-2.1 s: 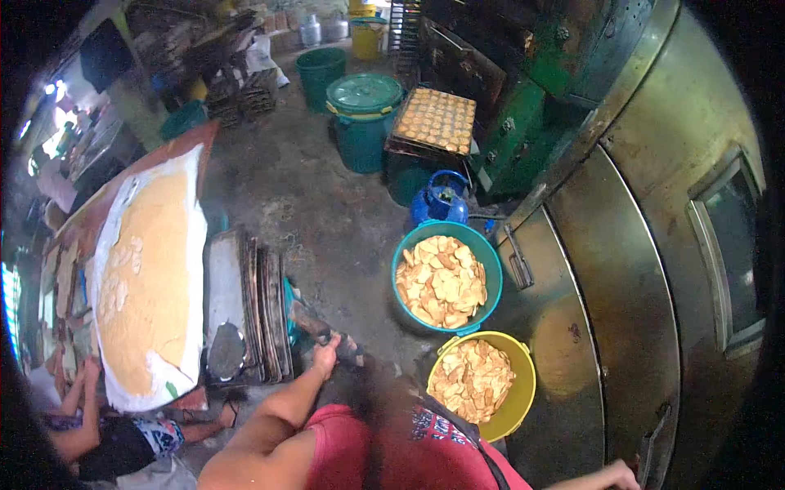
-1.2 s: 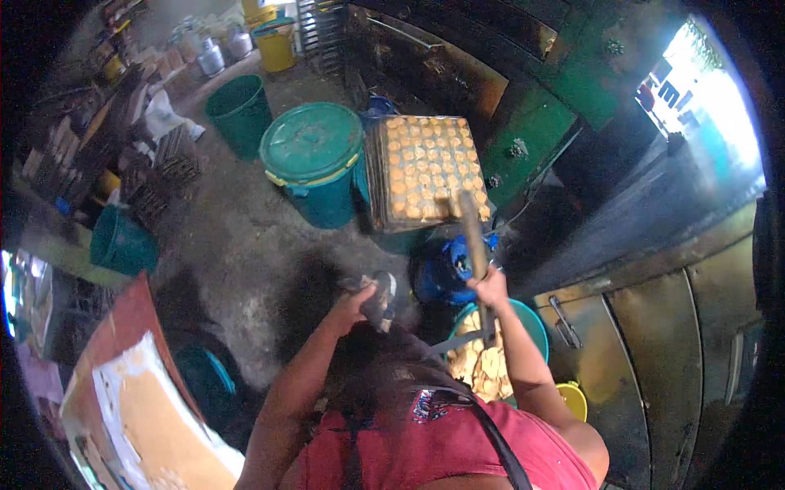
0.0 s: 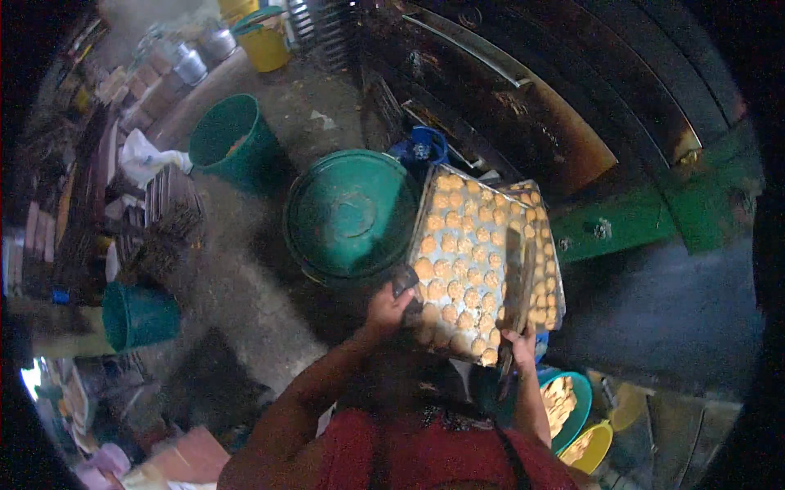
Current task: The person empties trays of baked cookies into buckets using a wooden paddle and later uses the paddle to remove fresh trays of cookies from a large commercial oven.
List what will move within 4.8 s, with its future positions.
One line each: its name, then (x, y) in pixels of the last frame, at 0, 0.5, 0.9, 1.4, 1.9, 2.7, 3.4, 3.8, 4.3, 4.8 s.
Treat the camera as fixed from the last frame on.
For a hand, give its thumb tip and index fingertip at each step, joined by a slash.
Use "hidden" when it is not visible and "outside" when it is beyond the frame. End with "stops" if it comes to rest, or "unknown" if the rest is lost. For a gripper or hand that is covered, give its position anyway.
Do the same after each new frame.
wooden paddle: (518, 300) (416, 264) (375, 258) (374, 260) (355, 254) (248, 145) (268, 159) (275, 127) (238, 157) (244, 134)
dark rag: (406, 289) (293, 239) (274, 213) (298, 259) (275, 245) (178, 176) (206, 166) (194, 150) (192, 154) (147, 149)
metal baking tray: (464, 267) (358, 227) (339, 210) (343, 205) (317, 201) (203, 148) (220, 153) (210, 145) (204, 153) (169, 141)
left hand: (410, 293)/(398, 289) (296, 235)/(291, 231) (277, 208)/(272, 207) (297, 258)/(303, 265) (278, 247)/(282, 247) (181, 171)/(184, 175) (202, 159)/(205, 164) (199, 144)/(200, 149) (194, 148)/(195, 154) (149, 149)/(144, 156)
right hand: (505, 333)/(513, 319) (398, 283)/(409, 271) (358, 273)/(368, 264) (349, 279)/(375, 280) (330, 272)/(344, 259) (241, 159)/(251, 150) (281, 158)/(296, 145) (272, 143)/(283, 130) (257, 159)/(260, 148) (253, 146)/(258, 130)

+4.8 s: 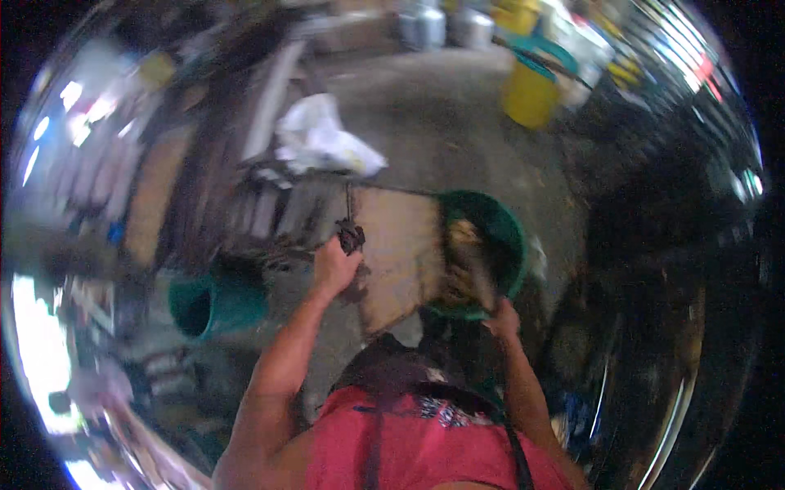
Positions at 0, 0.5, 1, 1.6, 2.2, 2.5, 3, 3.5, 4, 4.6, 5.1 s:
wooden paddle: (483, 282) (488, 303) (474, 416) outside (486, 489) (476, 411) (516, 357) (442, 346) (431, 347) (534, 264) (530, 269)
dark rag: (351, 240) (141, 287) (257, 295) (438, 430) (408, 427) (347, 353) (362, 298) (397, 285) (391, 287) (393, 271) (405, 259)
metal baking tray: (395, 255) (154, 204) (152, 185) (152, 185) (152, 185) (152, 185) (152, 185) (152, 185) (152, 185) (152, 185) hidden
metal baking tray: (522, 455) (522, 455) (522, 455) (503, 455) (496, 447) (443, 356) (428, 294) (454, 291) (443, 283) stops
left hand: (356, 249)/(340, 244) (131, 276)/(132, 274) (252, 284)/(244, 272) (441, 440)/(441, 425) (417, 431)/(423, 425) (355, 355)/(359, 352) (367, 291)/(372, 294) (403, 269)/(406, 277) (401, 268)/(403, 277) (401, 254)/(398, 264) (411, 249)/(406, 257)
right hand: (485, 319)/(501, 296) (472, 329)/(492, 315) (445, 435)/(463, 437) outside outside/(475, 487) (452, 422)/(467, 408) (478, 379)/(501, 365) (426, 378)/(437, 371) (408, 370)/(415, 371) (526, 309)/(535, 296) (522, 308)/(534, 303)

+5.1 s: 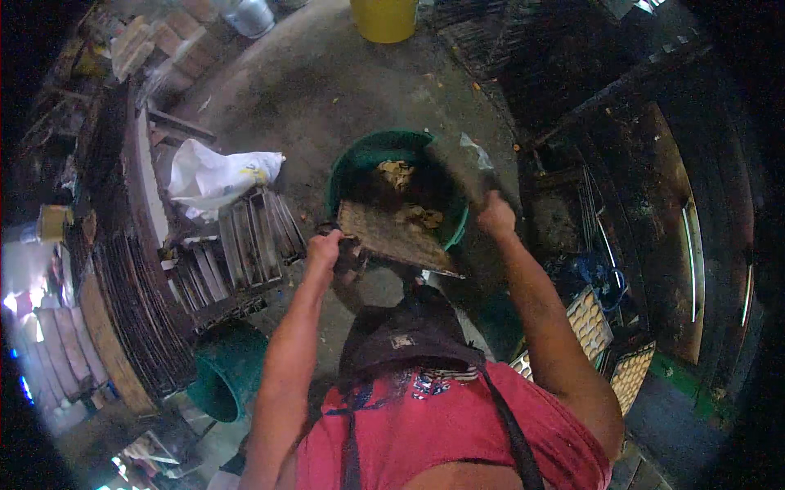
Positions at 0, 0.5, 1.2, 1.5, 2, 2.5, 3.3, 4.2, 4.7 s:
wooden paddle: (466, 175) (507, 227) (156, 347) (134, 361) (418, 340) (539, 406) (540, 380) (453, 322) (497, 231)
dark rag: (342, 245) (323, 272) (175, 454) (131, 415) (292, 344) (460, 344) (413, 369) (336, 290) (340, 288)
metal baking tray: (395, 238) (367, 248) (126, 371) (111, 338) (103, 339) stops
metal baking tray: (581, 328) (581, 328) (581, 328) (581, 328) (581, 328) (581, 328) (508, 316) (395, 252) (394, 247)
left hand: (340, 233)/(342, 242) (320, 265)/(316, 268) (157, 457)/(154, 442) (123, 413)/(127, 408) (276, 333)/(283, 326) (465, 348)/(460, 343) (426, 370)/(425, 356) (338, 274)/(345, 280) (340, 267)/(345, 272)
right hand: (482, 215)/(490, 203) (489, 243)/(503, 233) (176, 378)/(158, 355) (147, 384)/(135, 367) (420, 375)/(433, 363) (522, 409)/(526, 407) (513, 394)/(515, 385) (443, 353)/(451, 337) (497, 287)/(522, 258)

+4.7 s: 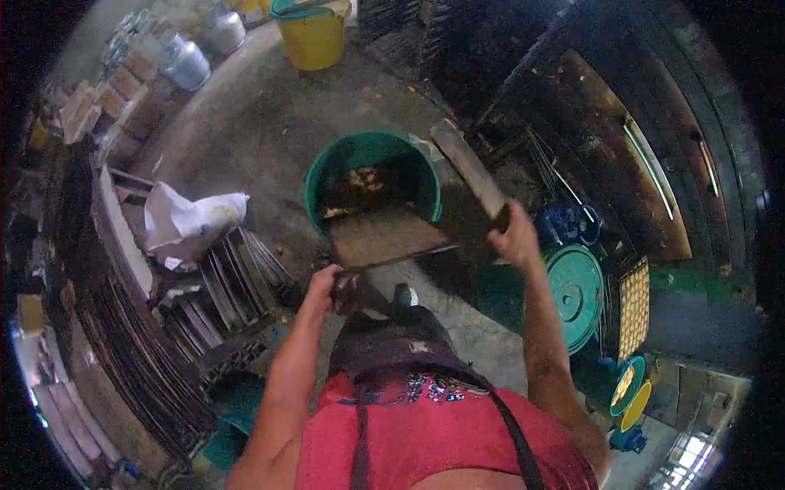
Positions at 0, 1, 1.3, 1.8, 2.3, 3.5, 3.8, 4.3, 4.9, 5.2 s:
wooden paddle: (478, 184) (374, 153) (186, 327) (263, 359) (552, 358) (606, 367) (592, 361) (609, 368) (521, 248) (523, 239)
dark rag: (345, 288) (248, 440) outside (206, 465) (459, 333) (578, 361) (586, 342) (558, 349) (403, 332) (380, 305)
metal baking tray: (386, 235) (222, 271) (162, 424) (108, 403) stops
metal baking tray: (633, 309) (633, 309) (633, 309) (633, 309) (633, 309) (633, 317) (632, 312) (612, 309) (435, 251) (423, 235)
left hand: (340, 267)/(346, 271) (230, 427)/(215, 422) outside (202, 447)/(196, 441) (469, 320)/(465, 321) (586, 353)/(580, 353) (592, 345)/(590, 342) (565, 349)/(564, 343) (402, 322)/(403, 316) (375, 284)/(383, 281)
right hand: (493, 232)/(506, 201) (378, 232)/(361, 210) (228, 388)/(200, 359) (296, 391)/(271, 355) (538, 370)/(547, 364) (599, 365)/(601, 363) (583, 366)/(588, 361) (603, 363)/(602, 358) (507, 263)/(509, 248) (505, 276)/(505, 264)

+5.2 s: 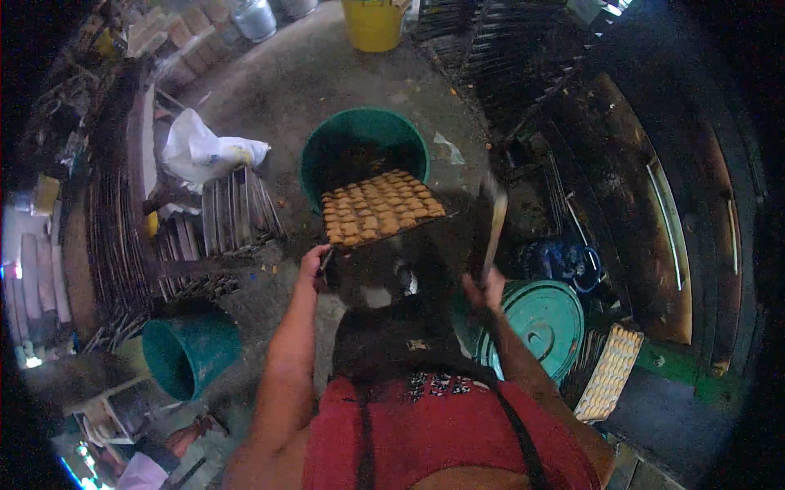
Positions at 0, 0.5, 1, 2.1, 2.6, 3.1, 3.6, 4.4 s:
wooden paddle: (491, 245) (401, 257) (479, 132) (419, 148) (439, 175) (385, 219) (447, 326) (444, 333)
dark rag: (325, 267) (318, 248) (309, 228) (302, 223) (124, 311) (78, 356) (67, 350) (49, 338)
metal baking tray: (380, 208) (359, 196) (342, 186) (351, 172) (89, 226) (77, 266) (77, 260) (77, 246)
left hand: (326, 245)/(335, 246) (321, 227)/(327, 233) (310, 216)/(315, 221) (308, 200)/(313, 206) (122, 297)/(120, 288) (75, 343)/(74, 349) (91, 284)/(86, 279) (84, 257)/(70, 251)
right hand: (459, 278)/(464, 266) (415, 282)/(422, 270) (481, 177)/(496, 153) (440, 181)/(440, 165) (432, 192)/(439, 174) (386, 247)/(395, 223) (435, 355)/(453, 339) (430, 357)/(442, 350)

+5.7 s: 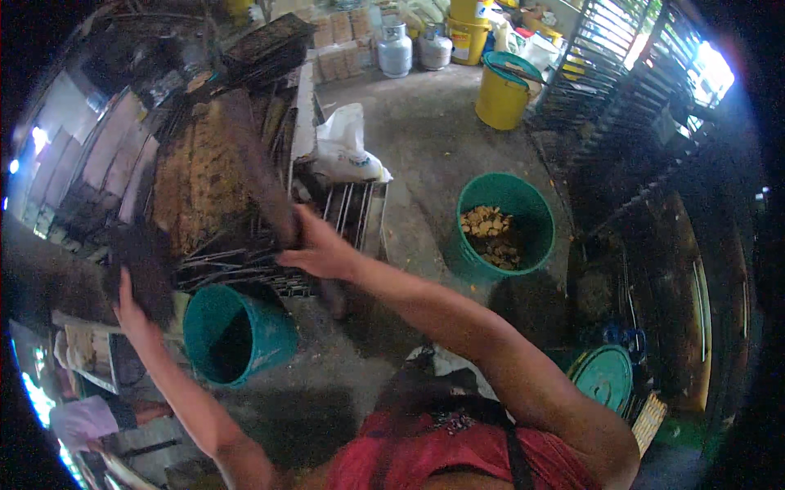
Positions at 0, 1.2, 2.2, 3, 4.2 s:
wooden paddle: (277, 202) outside outside (629, 338) (616, 222)
dark rag: (142, 269) (582, 442) (553, 408) (462, 299) (461, 252)
metal baking tray: (649, 420) (649, 420) (624, 410) (531, 269) (513, 241)
left hand: (127, 273)/(134, 269) (594, 435)/(587, 443) (555, 418)/(551, 409) (464, 297)/(467, 298) (465, 251)/(465, 257)
right hand: (278, 263)/(282, 215) outside outside (597, 364)/(598, 356) (608, 256)/(619, 244)

